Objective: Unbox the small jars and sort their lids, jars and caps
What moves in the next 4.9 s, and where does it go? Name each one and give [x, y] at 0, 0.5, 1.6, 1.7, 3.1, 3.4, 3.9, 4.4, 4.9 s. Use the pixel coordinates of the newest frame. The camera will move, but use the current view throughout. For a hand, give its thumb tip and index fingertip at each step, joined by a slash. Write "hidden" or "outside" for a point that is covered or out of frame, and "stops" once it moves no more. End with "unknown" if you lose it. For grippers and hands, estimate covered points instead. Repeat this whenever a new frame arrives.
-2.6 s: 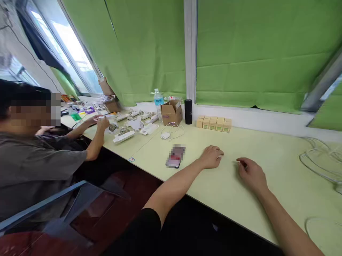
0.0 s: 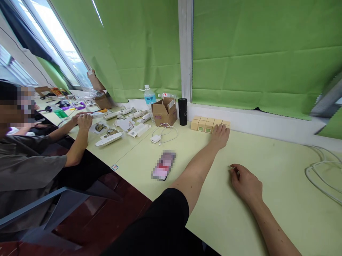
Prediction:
small yellow cardboard box: [226, 127] [226, 127] [224, 175] [224, 173] [224, 168] [220, 167] [225, 168] [224, 170] [222, 169]
left hand: [222, 139]/[227, 131] [222, 135]/[227, 130] [214, 171]/[227, 162] [214, 170]/[225, 160] [210, 164]/[216, 156] [221, 170]/[222, 161] [208, 159]/[220, 159] [216, 166]/[214, 171] [217, 165]/[217, 166]
right hand: [234, 170]/[231, 168] [234, 170]/[231, 168] [225, 181]/[223, 166] [225, 180]/[224, 165] [225, 174]/[226, 161] [221, 175]/[221, 163] [226, 174]/[231, 164] [223, 175]/[226, 164] [223, 174]/[223, 163]

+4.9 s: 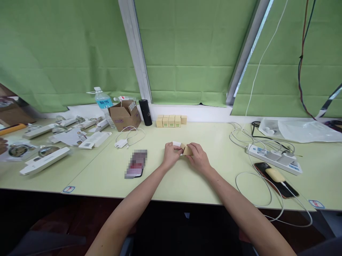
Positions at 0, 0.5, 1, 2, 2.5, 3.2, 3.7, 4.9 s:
small yellow cardboard box: [186, 150] [190, 147] [190, 147] [189, 150] [188, 150] [189, 144] [189, 145] [175, 136]
small green jar: [181, 147] [179, 144] [178, 143] [175, 144] [178, 152] [177, 149] [175, 147] [172, 151]
left hand: [183, 150]/[183, 150] [177, 140]/[175, 143] [176, 139]/[174, 143] [175, 141]/[172, 143] [179, 148]/[177, 150] [187, 152]/[182, 142] [183, 149]/[181, 140] [175, 137]/[172, 143]
right hand: [188, 154]/[186, 145] [190, 152]/[191, 143] [191, 152]/[191, 143] [190, 152]/[192, 147] [194, 149]/[191, 151] [194, 145]/[192, 149] [190, 152]/[186, 148] [205, 142]/[202, 138]

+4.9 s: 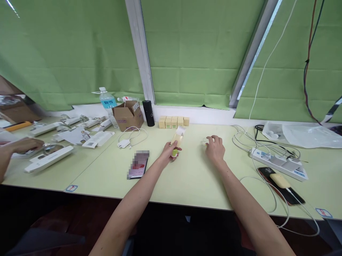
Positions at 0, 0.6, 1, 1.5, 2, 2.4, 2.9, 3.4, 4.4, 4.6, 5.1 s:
small yellow cardboard box: [178, 137] [179, 139] [176, 137] [179, 139] [181, 138] [192, 145] [194, 145] [194, 144] [196, 145] [197, 146] [196, 143]
small green jar: [175, 153] [182, 153] [195, 150] [196, 148] [195, 150] hidden hidden hidden hidden hidden hidden
left hand: [178, 139]/[174, 144] [180, 140]/[179, 144] [176, 138]/[175, 143] [179, 141]/[176, 143] [184, 145]/[175, 141] [185, 155]/[183, 147] [187, 149]/[185, 140] [190, 152]/[185, 142] [185, 152]/[188, 147] [187, 154]/[193, 147] [184, 150]/[190, 149]
right hand: [207, 144]/[204, 140] [180, 158]/[181, 151] [195, 153]/[196, 146] [198, 153]/[199, 143] [195, 146]/[197, 141] [195, 145]/[189, 144] [196, 146]/[195, 143] [195, 146]/[193, 142] [200, 141]/[196, 142] [200, 141]/[195, 142] [198, 142]/[192, 142]

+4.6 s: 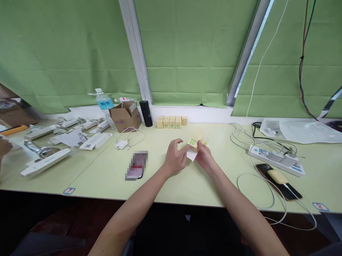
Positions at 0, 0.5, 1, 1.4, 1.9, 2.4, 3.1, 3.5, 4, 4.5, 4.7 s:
small yellow cardboard box: [194, 145] [193, 142] [192, 146] [180, 141] [161, 142] stops
small green jar: hidden hidden hidden hidden [194, 147] [195, 144] [187, 147] [184, 148] hidden hidden hidden
white screw cap: hidden hidden hidden hidden [200, 147] [196, 146] [190, 146] [188, 149] [187, 149] stops
left hand: [185, 153]/[191, 146] [182, 150]/[188, 148] [185, 147]/[183, 145] [172, 139]/[171, 146] [156, 140]/[153, 142] [184, 151]/[188, 140] [187, 151]/[188, 144] [187, 149]/[188, 144] [184, 149]/[188, 146] stops
right hand: [198, 140]/[193, 141] [195, 141]/[190, 141] [192, 145]/[191, 145] [189, 146]/[191, 143] [199, 148]/[199, 142] [192, 146]/[193, 141] [188, 147]/[188, 144] [189, 150]/[185, 146] stops

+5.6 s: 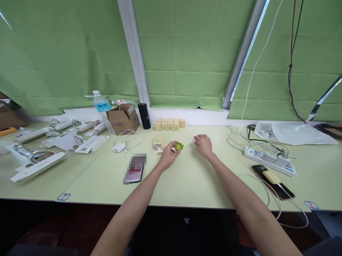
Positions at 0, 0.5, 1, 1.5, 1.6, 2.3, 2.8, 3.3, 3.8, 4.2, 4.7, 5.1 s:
small green jar: [178, 147] [178, 147] [180, 147] [184, 152] stops
left hand: [179, 150]/[179, 144] [179, 150]/[179, 144] [182, 152]/[180, 144] [186, 158]/[187, 149] [187, 157]/[186, 148] [187, 156]/[185, 143] [183, 149]/[179, 156] [182, 147]/[179, 156] [183, 148]/[180, 157] [180, 146]/[179, 154] stops
right hand: [197, 143]/[193, 141] [197, 145]/[194, 140] [193, 145]/[193, 148] [188, 151]/[184, 153] [188, 151]/[184, 152] [187, 153]/[186, 147] [187, 154]/[186, 145] [184, 156]/[184, 146] stops

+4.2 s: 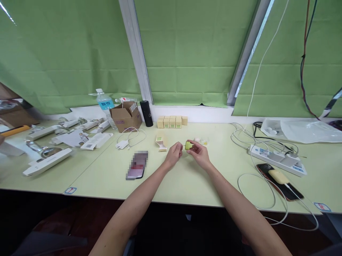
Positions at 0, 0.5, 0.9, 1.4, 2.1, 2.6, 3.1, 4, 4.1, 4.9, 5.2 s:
small green jar: [188, 146] [186, 147] [186, 147] [184, 148] [176, 142] [176, 142] [176, 139] [172, 138] stops
left hand: [181, 143]/[181, 151] [184, 144]/[182, 151] [184, 143]/[183, 149] [183, 145]/[187, 148] [173, 141]/[176, 139] [178, 144]/[173, 141] [180, 141]/[178, 142] [173, 140]/[174, 141] [170, 138]/[172, 138] [160, 130]/[161, 123] [159, 127]/[161, 122]
right hand: [187, 151]/[187, 141] [185, 153]/[185, 144] [185, 152]/[186, 143] [188, 148]/[186, 148] [195, 139]/[192, 141] [194, 142]/[191, 142] [193, 158]/[191, 160] [193, 158]/[191, 161] [193, 158]/[191, 161] [191, 159]/[188, 162] [190, 159]/[188, 161]

